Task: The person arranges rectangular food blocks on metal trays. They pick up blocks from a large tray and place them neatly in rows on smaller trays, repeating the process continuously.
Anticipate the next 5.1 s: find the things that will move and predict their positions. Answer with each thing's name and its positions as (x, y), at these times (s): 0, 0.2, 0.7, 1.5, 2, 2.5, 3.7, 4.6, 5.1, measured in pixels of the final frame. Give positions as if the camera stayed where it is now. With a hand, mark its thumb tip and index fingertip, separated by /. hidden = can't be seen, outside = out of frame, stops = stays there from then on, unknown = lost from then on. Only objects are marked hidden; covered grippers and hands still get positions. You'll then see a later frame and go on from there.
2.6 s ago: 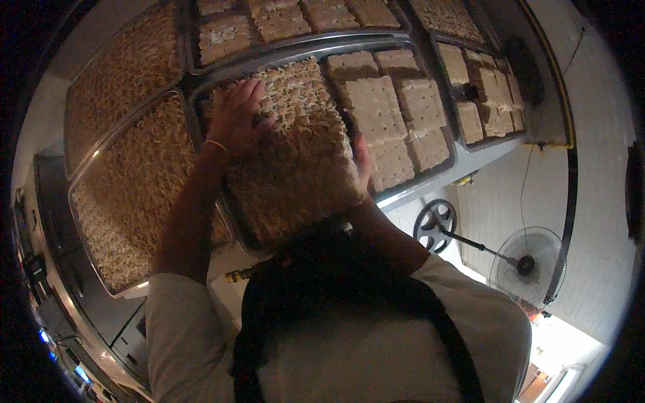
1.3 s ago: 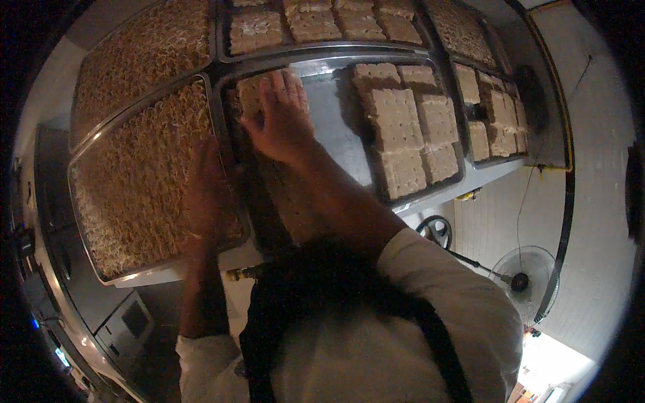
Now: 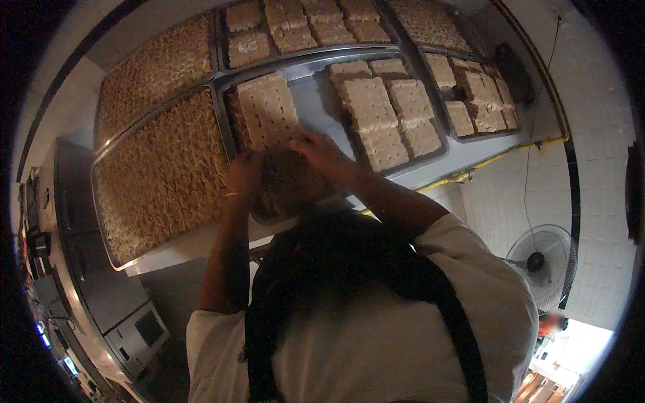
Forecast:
perforated beige food block: (290, 179) (292, 173) (291, 172) (287, 168) (287, 168) (291, 169) (365, 124) (320, 119) (320, 119)
left hand: (261, 152)/(259, 155) (267, 148)/(259, 147) (273, 153)/(275, 151) (261, 137)/(271, 140) (261, 142)/(271, 140) (267, 149)/(272, 148) (316, 182)/(310, 167) (254, 137)/(249, 135) (252, 156)/(245, 146)
right hand: (293, 147)/(291, 142) (299, 144)/(292, 142) (291, 145)/(282, 146) (290, 142)/(282, 141) (294, 134)/(287, 137) (296, 140)/(290, 143) (337, 165)/(331, 146) (272, 127)/(268, 119) (283, 126)/(275, 125)

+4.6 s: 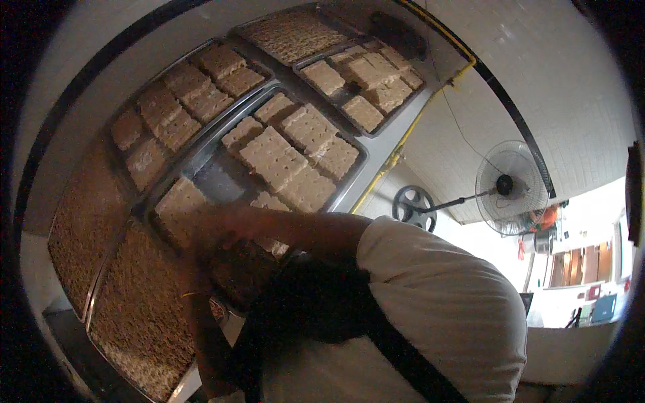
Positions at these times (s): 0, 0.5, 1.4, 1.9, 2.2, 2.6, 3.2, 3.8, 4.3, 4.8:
small beige food block piece: hidden hidden (215, 232) (215, 232) (217, 232) (219, 234) (237, 262) (333, 161) (384, 102) (380, 100)
left hand: (198, 244)/(193, 242) (206, 259)/(195, 252) (209, 238)/(194, 235) (216, 242)/(195, 231) (220, 248)/(199, 235) (220, 247)/(201, 234) (228, 270)/(215, 265) (326, 174)/(312, 166) (389, 114)/(370, 105) (381, 117)/(362, 105)
right hand: (206, 232)/(199, 223) (214, 227)/(207, 227) (209, 209)/(207, 217) (206, 209)/(210, 218) (208, 208)/(211, 218) (211, 215)/(211, 221) (241, 260)/(230, 244) (336, 170)/(332, 152) (383, 126)/(391, 98) (387, 119)/(393, 94)

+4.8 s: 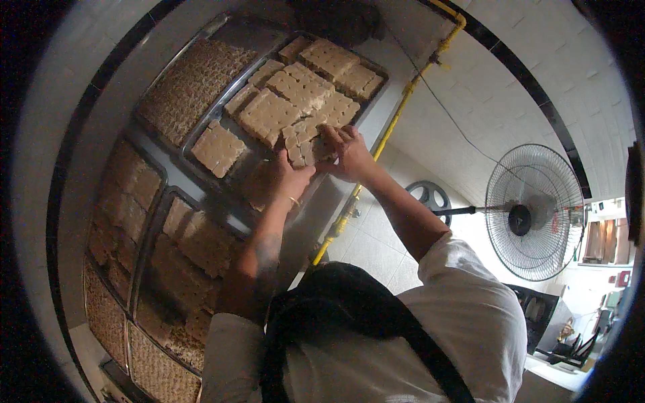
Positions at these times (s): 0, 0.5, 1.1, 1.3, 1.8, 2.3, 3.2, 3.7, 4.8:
small beige food block piece: (307, 142) (317, 133) stops
perforated beige food block: (154, 316) (154, 316) (154, 316) (154, 308) (156, 296) (164, 291) (158, 294) (157, 294) (152, 305)
left hand: (314, 167)/(291, 150) (222, 267)/(210, 254) (170, 320)/(166, 315) (169, 299)/(163, 293) (177, 286)/(168, 275) (190, 298)/(181, 288) (186, 296)/(169, 285) (182, 296)/(167, 286) (142, 322)/(146, 320)
right hand: (324, 166)/(326, 124) (328, 184)/(326, 159) (156, 307)/(155, 281) (155, 309)/(143, 284) (171, 303)/(150, 292) (186, 284)/(167, 277) (187, 282)/(177, 274) (187, 282)/(184, 279) (155, 306)/(150, 277)

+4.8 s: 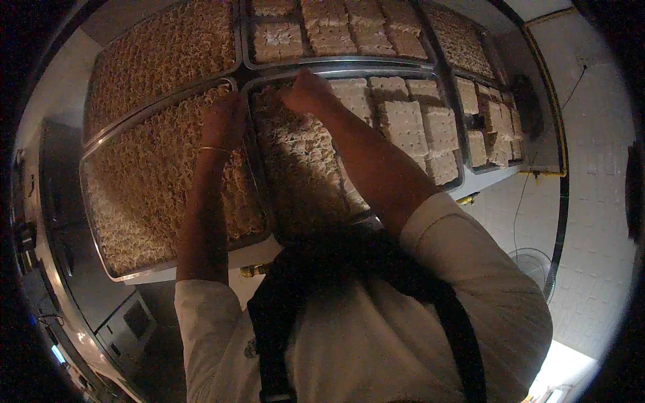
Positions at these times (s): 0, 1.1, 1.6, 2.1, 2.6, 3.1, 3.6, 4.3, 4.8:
perforated beige food block: (280, 107) (288, 99) (298, 115) (298, 151) (306, 156) (309, 152) (381, 138) (376, 145) (376, 145)
left hand: (245, 98)/(241, 102) (270, 101)/(281, 88) (277, 114)/(282, 112) (289, 165)/(286, 133) (302, 194)/(289, 176) (297, 163)/(272, 149) (331, 127)/(322, 112) (289, 129)/(286, 120) (293, 134)/(294, 133)
right hand: (276, 102)/(304, 78) (290, 98)/(282, 101) (285, 129)/(286, 121) (303, 175)/(296, 131) (287, 144)/(277, 127) (291, 150)/(275, 118) (368, 143)/(360, 125) (343, 117)/(340, 89) (304, 155)/(302, 132)

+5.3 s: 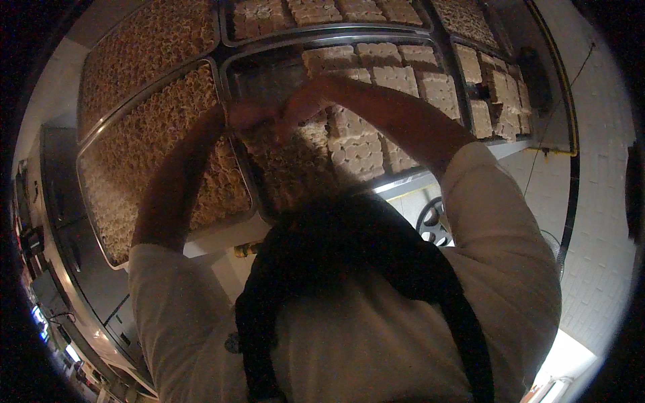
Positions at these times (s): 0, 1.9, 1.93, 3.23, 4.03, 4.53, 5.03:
perforated beige food block: (285, 134) (301, 185) (300, 181) (266, 85) (270, 93) stops
perforated beige food block: (298, 184) (298, 184) (298, 184) (298, 184) (307, 180) (309, 162) (297, 171)
left hand: (275, 120)/(285, 114) (299, 217)/(294, 205) (299, 214)/(292, 201) (266, 128)/(264, 105) (327, 165)/(328, 144) (331, 155)/(331, 134) (289, 173)/(295, 153)
right hand: (278, 144)/(281, 136) (286, 181)/(269, 161) (288, 180)/(269, 159) (300, 120)/(286, 93) (315, 168)/(307, 135) (318, 145)/(303, 123) (310, 179)/(311, 171)

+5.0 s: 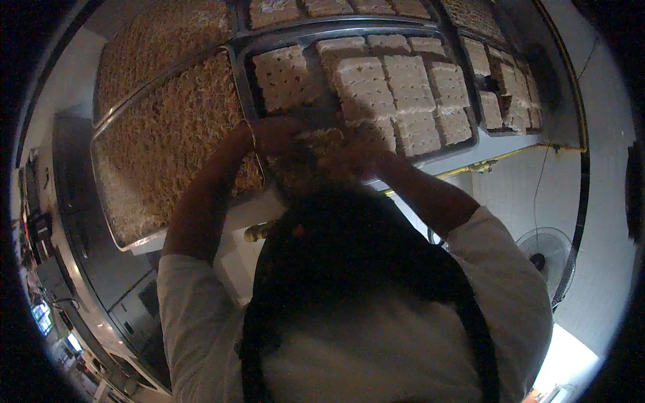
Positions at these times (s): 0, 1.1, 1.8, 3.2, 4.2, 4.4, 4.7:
perforated beige food block: (310, 156) (304, 159) (289, 145) (301, 148) (300, 140) (299, 139) (331, 117)
left hand: (302, 157)/(309, 138) (287, 148)/(284, 133) (299, 182)/(296, 167) (305, 179)/(282, 155) (319, 159)/(312, 135) (303, 159)/(289, 133) (344, 130)/(338, 99)
right hand: (323, 163)/(324, 158) (327, 176)/(322, 152) (496, 124)/(517, 124) (498, 109)/(517, 101) (299, 153)/(297, 120) (302, 142)/(314, 110) (337, 114)/(341, 85)

